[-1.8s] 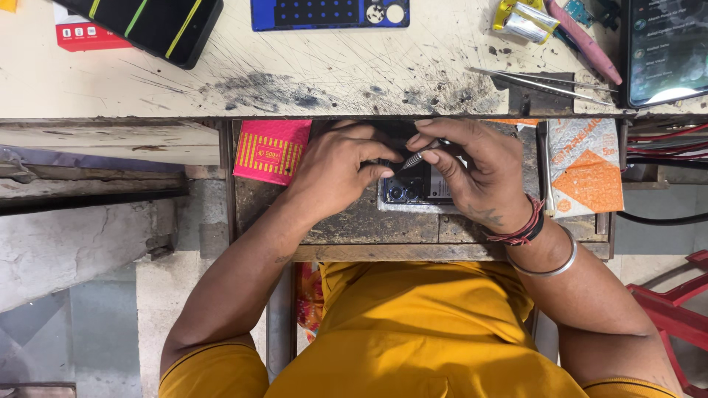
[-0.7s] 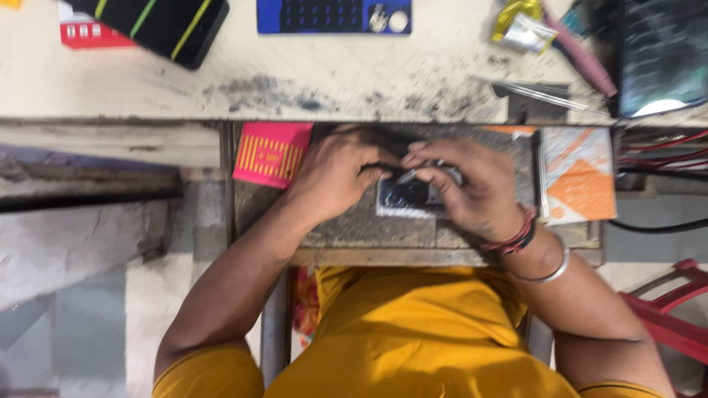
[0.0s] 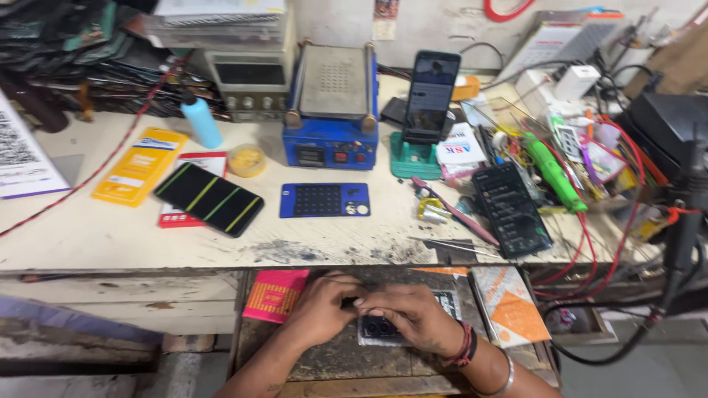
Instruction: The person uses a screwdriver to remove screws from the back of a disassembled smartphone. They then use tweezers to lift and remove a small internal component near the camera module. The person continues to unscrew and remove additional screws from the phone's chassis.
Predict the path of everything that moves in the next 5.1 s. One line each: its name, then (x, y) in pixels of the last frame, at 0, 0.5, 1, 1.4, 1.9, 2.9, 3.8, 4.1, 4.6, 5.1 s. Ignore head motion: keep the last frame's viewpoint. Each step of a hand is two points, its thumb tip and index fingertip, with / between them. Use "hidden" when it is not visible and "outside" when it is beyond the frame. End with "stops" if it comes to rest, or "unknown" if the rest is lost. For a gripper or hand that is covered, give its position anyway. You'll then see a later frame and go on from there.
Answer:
metal precision screwdriver: hidden hidden hidden (353, 305) (355, 305) (354, 305) hidden hidden (373, 291) (376, 294)
black smartphone with glossy screen: (511, 210) (511, 210) (511, 210) (505, 201) (505, 200) (589, 135) (577, 165) (577, 165) hidden hidden
left hand: (364, 312)/(367, 298) (378, 318)/(379, 303) (380, 321)/(356, 303) (380, 320)/(358, 302) (380, 319)/(359, 302) (381, 319)/(359, 302) (375, 312)/(352, 297) (372, 316)/(374, 301) (373, 314)/(373, 298) (364, 317)/(364, 295)
right hand: (374, 312)/(362, 304) (371, 317)/(359, 298) (482, 247)/(511, 215) (487, 228)/(539, 193) (487, 227)/(533, 193) (561, 159)/(624, 130) (358, 311)/(351, 291) (372, 302)/(362, 285) stops

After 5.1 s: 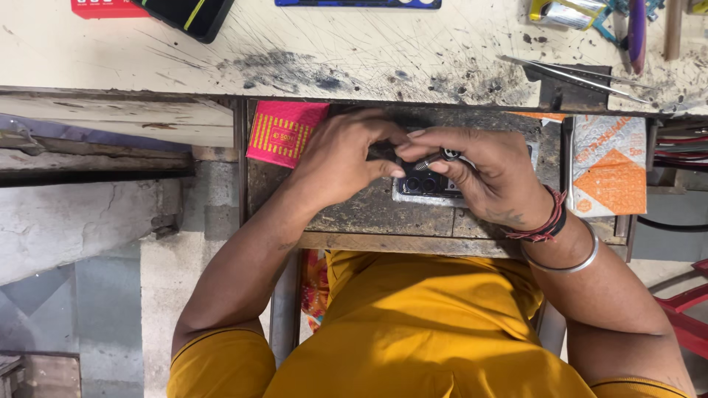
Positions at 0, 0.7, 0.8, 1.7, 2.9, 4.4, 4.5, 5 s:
metal precision screwdriver: (434, 159) hidden hidden (450, 138) hidden hidden hidden (453, 176)
left hand: (404, 173)/(408, 143) (394, 149)/(398, 141) (396, 153)/(403, 144) (407, 165)/(407, 155) (408, 171)/(407, 158) (406, 166)/(408, 161) (402, 169)/(406, 161) (413, 165)/(413, 156)
right hand: (428, 168)/(415, 139) (422, 186)/(412, 165) (425, 178)/(417, 153) (466, 133)/(479, 101) (455, 196)/(442, 196) (455, 202)/(435, 197) (449, 204)/(432, 201) (455, 181)/(439, 162)

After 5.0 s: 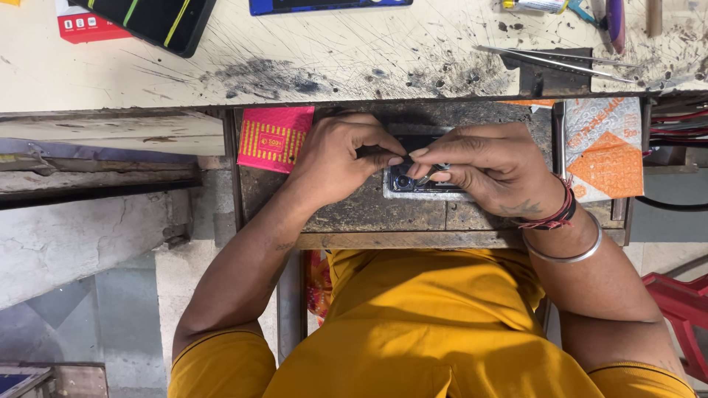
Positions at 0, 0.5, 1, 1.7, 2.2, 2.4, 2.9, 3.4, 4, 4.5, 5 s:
metal precision screwdriver: (433, 169) (415, 173) hidden hidden hidden hidden hidden (407, 199) (403, 189) (398, 182) (400, 192)
right hand: (435, 174)/(417, 157) (420, 177)/(407, 162) (412, 201)/(404, 186) (413, 214)/(387, 216) (412, 213)/(389, 219) (417, 208)/(394, 218) (418, 199)/(395, 197) (415, 202)/(393, 199) (418, 222)/(402, 223) (416, 203)/(397, 195) (413, 200)/(393, 190)

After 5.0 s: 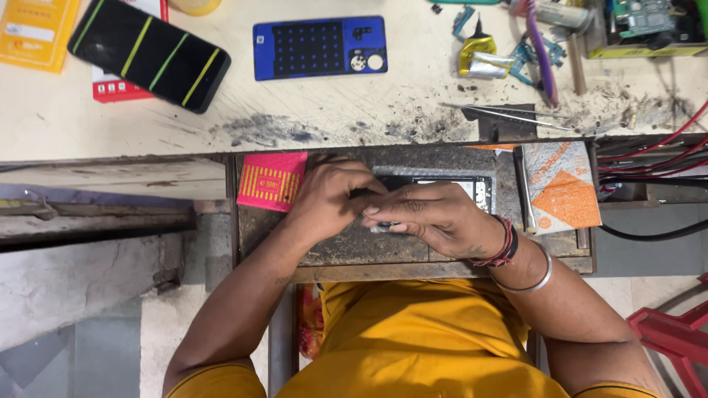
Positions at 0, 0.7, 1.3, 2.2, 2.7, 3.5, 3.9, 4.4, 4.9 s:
metal precision screwdriver: (383, 223) (396, 200) (407, 179) (394, 174) (368, 183) hidden hidden hidden hidden
left hand: (377, 197)/(380, 195) (382, 197)/(382, 191) (376, 187)/(378, 179) (376, 189)/(374, 181) (368, 188)/(368, 177) (346, 143)/(352, 133) (364, 63)/(370, 47) (341, 91)/(357, 78) (382, 204)/(372, 172)
right hand: (394, 230)/(376, 222) (395, 218)/(381, 211) (418, 175)/(420, 157) (399, 172)/(400, 165) (376, 188)/(370, 175) (388, 181)/(378, 160) (397, 174)/(381, 152) (399, 178)/(383, 157) (397, 171)/(385, 141)

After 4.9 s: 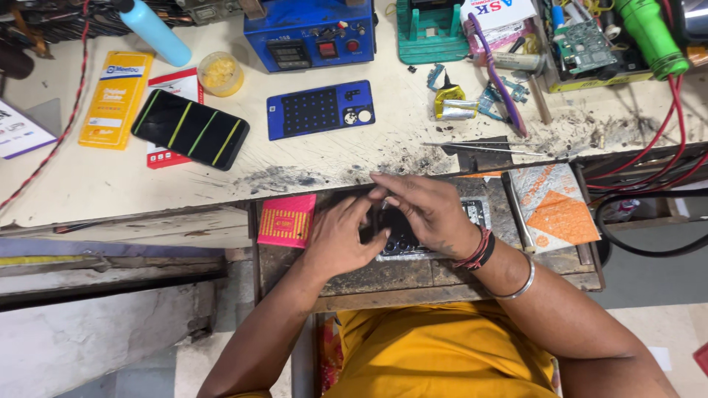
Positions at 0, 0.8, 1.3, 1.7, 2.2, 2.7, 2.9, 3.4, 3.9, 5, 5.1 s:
right hand: (387, 202)/(372, 178) (383, 206)/(371, 182) (382, 209)/(367, 187) (383, 211)/(368, 188) (388, 219)/(366, 204) (386, 224)/(363, 211) (384, 229)/(368, 211) (383, 228)/(370, 206) (369, 232)/(353, 214) (379, 228)/(363, 209) (379, 223)/(364, 206)

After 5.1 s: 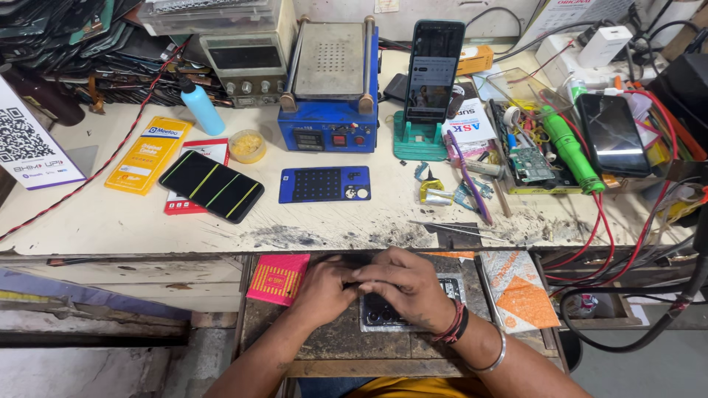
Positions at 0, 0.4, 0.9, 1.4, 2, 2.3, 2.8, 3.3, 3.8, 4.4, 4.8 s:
metal precision screwdriver: hidden hidden hidden hidden hidden hidden hidden (391, 257) (431, 328) stops
left hand: (367, 289)/(369, 282) (370, 288)/(371, 280) (369, 292)/(370, 282) (362, 290)/(366, 283) (369, 292)/(369, 284) (366, 293)/(367, 282) (369, 295)/(369, 278) (370, 298)/(373, 277) (374, 331)/(381, 278) (378, 333)/(383, 279) (382, 331)/(385, 279)
right hand: (368, 284)/(356, 267) (368, 285)/(356, 268) (371, 280)/(357, 255) (369, 289)/(358, 271) (371, 280)/(358, 258) (371, 281)/(359, 260) (374, 271)/(368, 246) (391, 256)/(396, 226) (416, 317)/(401, 296) (425, 310)/(401, 300) (425, 312)/(401, 300)

